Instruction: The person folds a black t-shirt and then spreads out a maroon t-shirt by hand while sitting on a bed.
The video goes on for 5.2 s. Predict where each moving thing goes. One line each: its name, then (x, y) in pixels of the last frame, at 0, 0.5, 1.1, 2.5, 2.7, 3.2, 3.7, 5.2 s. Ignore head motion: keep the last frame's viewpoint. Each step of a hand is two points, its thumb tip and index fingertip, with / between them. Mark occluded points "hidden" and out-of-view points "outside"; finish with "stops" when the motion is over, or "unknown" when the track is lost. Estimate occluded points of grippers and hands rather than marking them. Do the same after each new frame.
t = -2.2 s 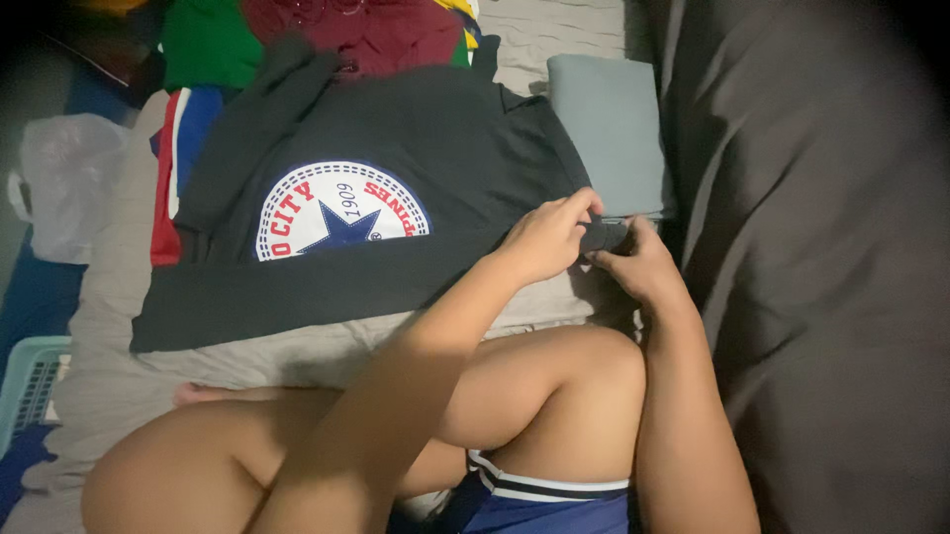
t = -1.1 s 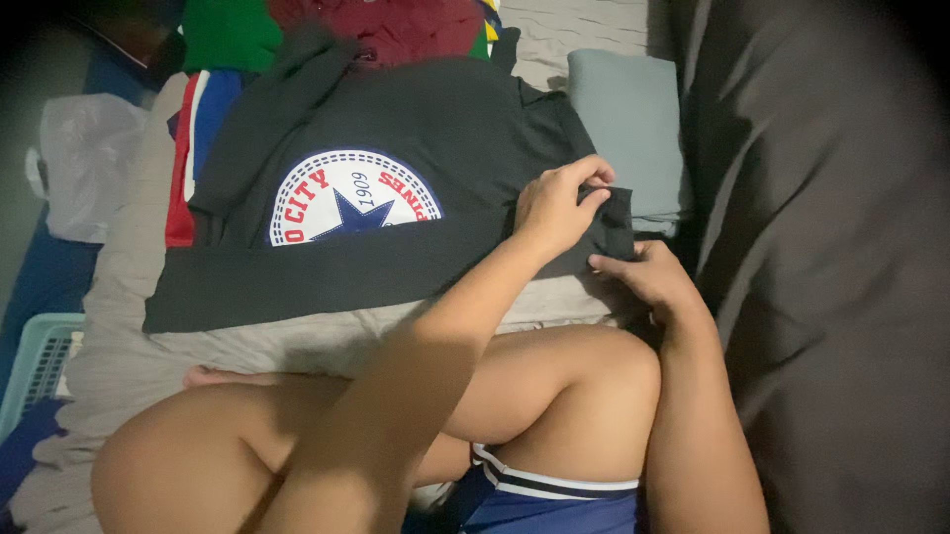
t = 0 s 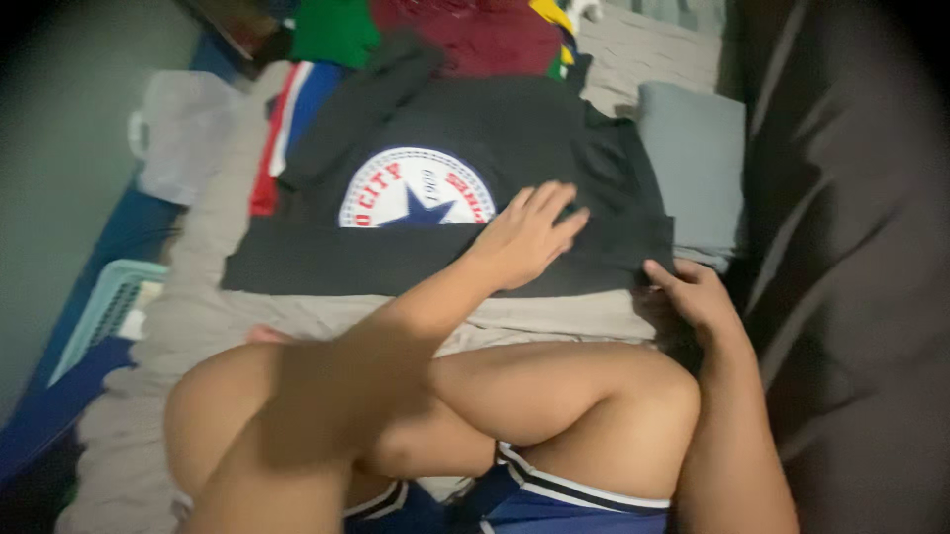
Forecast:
black t-shirt with round logo: (453, 187) (464, 202) (455, 203) (424, 205) (430, 207) (418, 203) (416, 196) (449, 209)
left hand: (568, 241)/(579, 206) (439, 254)/(456, 212) (312, 142)/(293, 127) (235, 120)/(242, 139) (238, 139)/(223, 120) (243, 151)/(230, 137) (222, 112)/(245, 113) (290, 126)/(278, 80)
right hand: (647, 268)/(647, 277) (663, 272)/(696, 254) (417, 150)/(421, 142) outside (287, 17)/outside outside (240, 166)/(237, 142) (558, 120)/(556, 96)

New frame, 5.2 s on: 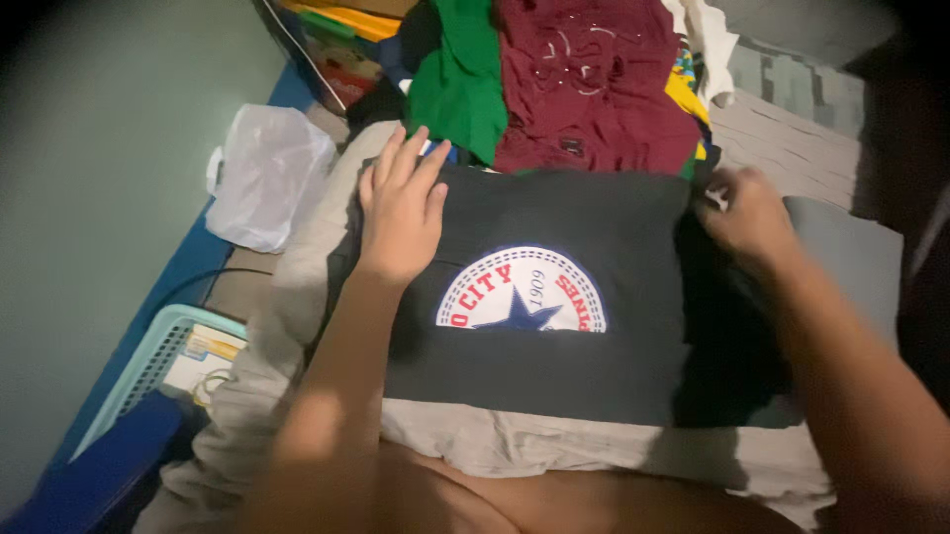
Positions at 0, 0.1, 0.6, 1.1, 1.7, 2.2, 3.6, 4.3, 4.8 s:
black t-shirt with round logo: (576, 297) (576, 299) (574, 299) (587, 310) (592, 353) (576, 347) (575, 337) (566, 334) (623, 365)
left hand: (436, 190)/(437, 144) (445, 196)/(453, 150) (419, 191)/(419, 167) (401, 233)/(403, 219) (395, 302)/(402, 297) (364, 234)/(330, 214) (354, 227)/(349, 228) (555, 323)/(556, 275) (580, 356)/(594, 303)
right hand: (706, 213)/(708, 186) (713, 243)/(716, 201) (783, 230)/(781, 202) (822, 270)/(826, 256) (833, 357)/(830, 347) (767, 315)/(839, 283) (815, 292)/(823, 300) (790, 332)/(806, 331) (933, 372)/(902, 359)

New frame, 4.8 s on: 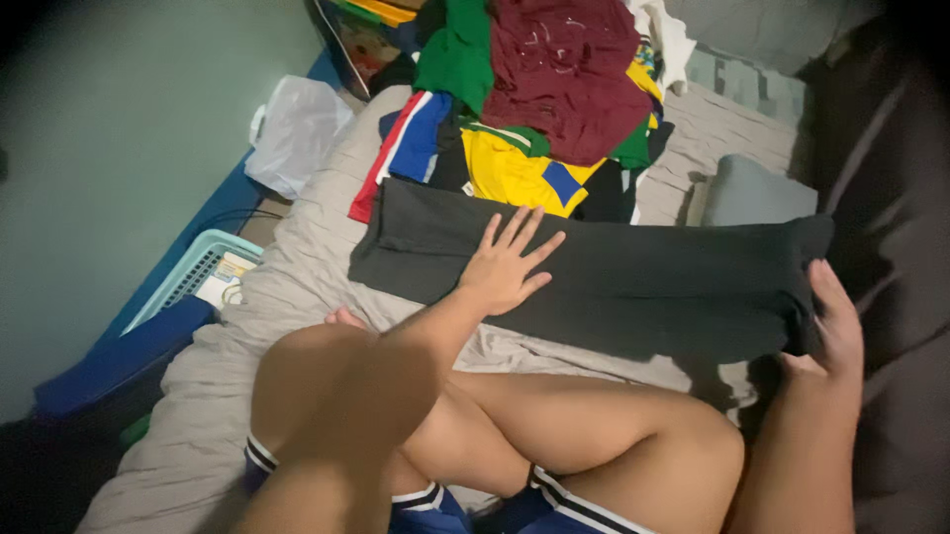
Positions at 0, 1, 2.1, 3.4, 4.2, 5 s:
black t-shirt with round logo: (582, 282) (488, 257) (468, 262) (503, 258) (499, 240) (514, 248)
left hand: (547, 275)/(559, 229) (437, 201)/(438, 204) (402, 185)/(385, 179) (434, 182)/(425, 173) (437, 164)/(431, 152) (439, 296)/(415, 282)
right hand: (816, 274)/(795, 267) (413, 248)/(430, 202) (560, 221)/(558, 223) (612, 215)/(612, 220) (596, 205)/(613, 192) (562, 336)/(583, 326)

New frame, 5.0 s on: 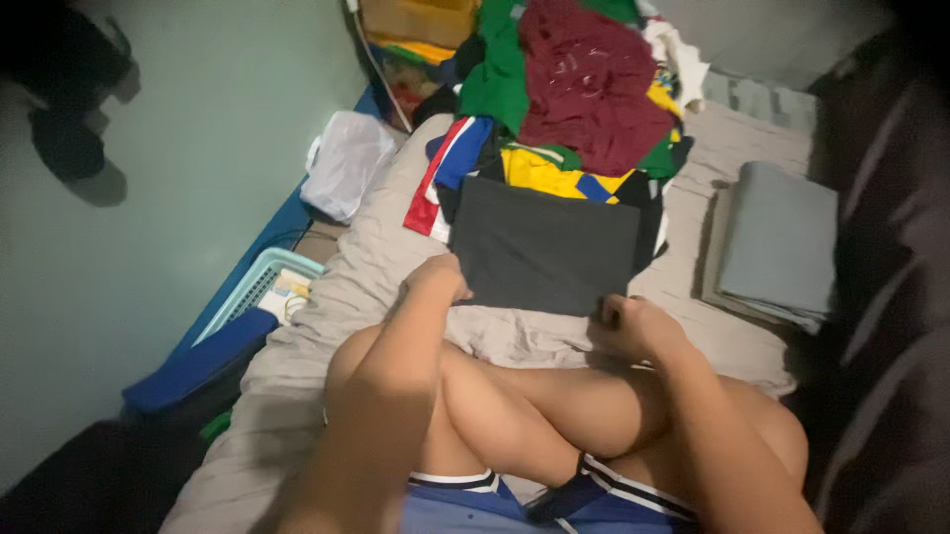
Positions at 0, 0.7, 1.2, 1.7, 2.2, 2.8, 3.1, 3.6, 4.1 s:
black t-shirt with round logo: (543, 249) (542, 256) (543, 257) (539, 253) (543, 255) (530, 250) (539, 251) (600, 189) (599, 218)
left hand: (472, 296)/(448, 285) (438, 288)/(435, 256) (482, 220)/(451, 202) (471, 185)/(449, 179) (491, 182)/(471, 156) (556, 240)/(574, 226) (545, 221)/(560, 207) (556, 104)/(560, 89) (528, 240)/(544, 224)
right hand: (592, 330)/(611, 321) (594, 335)/(615, 327) (625, 267)/(633, 272) (621, 220)/(624, 229) (603, 237)/(610, 232) (567, 270)/(579, 238) (593, 295)/(601, 296) (704, 179)/(698, 165) (697, 269)/(687, 251)

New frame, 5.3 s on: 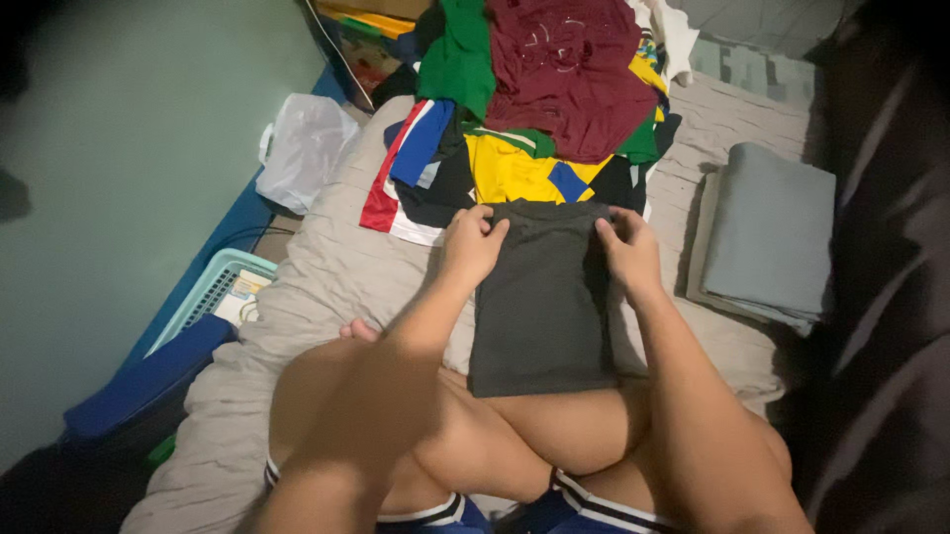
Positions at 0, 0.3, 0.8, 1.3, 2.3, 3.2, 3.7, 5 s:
black t-shirt with round logo: (545, 300) (540, 300) (541, 302) (540, 303) (544, 262) (542, 254) (541, 263) (544, 262)
left hand: (505, 226)/(490, 215) (498, 226)/(485, 235) (497, 224)/(483, 230) (495, 216)/(487, 197) (489, 196)/(474, 173) (488, 322)/(472, 315) (478, 343)/(472, 323) (497, 334)/(481, 300)
right hand: (599, 225)/(607, 213) (601, 230)/(606, 228) (604, 234)/(607, 231) (592, 230)/(608, 218) (618, 212)/(636, 205) (599, 321)/(613, 321) (604, 343)/(615, 343) (606, 331)/(616, 306)

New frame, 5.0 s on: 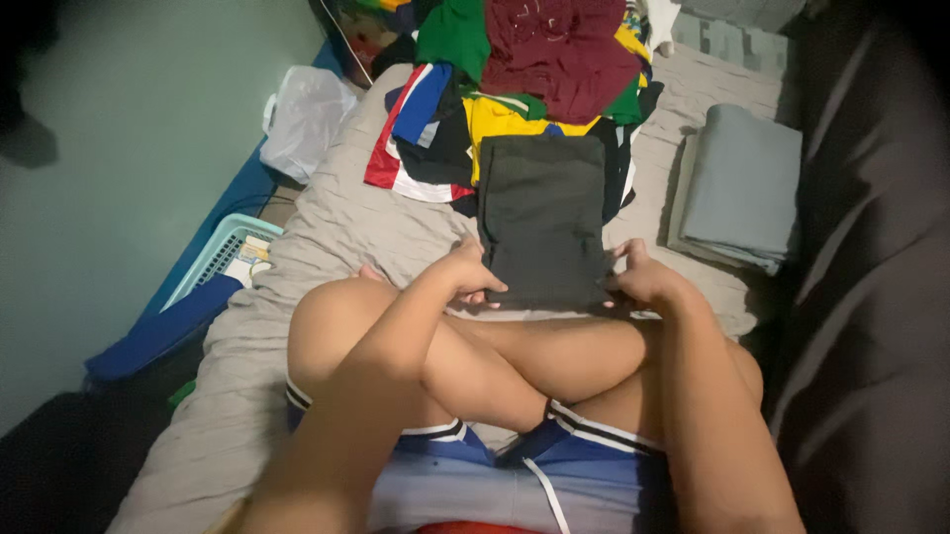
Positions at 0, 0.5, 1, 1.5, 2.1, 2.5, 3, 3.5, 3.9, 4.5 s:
black t-shirt with round logo: (543, 223) (547, 213) (547, 194) (546, 183) (545, 176) (546, 172) (542, 177) (549, 171) stops
left hand: (501, 289)/(486, 260) (488, 286)/(510, 255) (502, 214)/(491, 207) (496, 166)/(486, 166) (499, 154)/(485, 150) (500, 150)/(496, 136) (533, 181)/(518, 147) (557, 219)/(563, 171) (551, 208)/(553, 164) (532, 182)/(518, 131)
right hand: (602, 285)/(611, 263) (618, 256)/(602, 252) (612, 220)/(615, 231) (605, 160)/(614, 157) (605, 149)/(611, 164) (606, 143)/(612, 158) (604, 145)/(609, 153) (529, 183)/(532, 165) (530, 191)/(536, 152) (609, 188)/(635, 154)

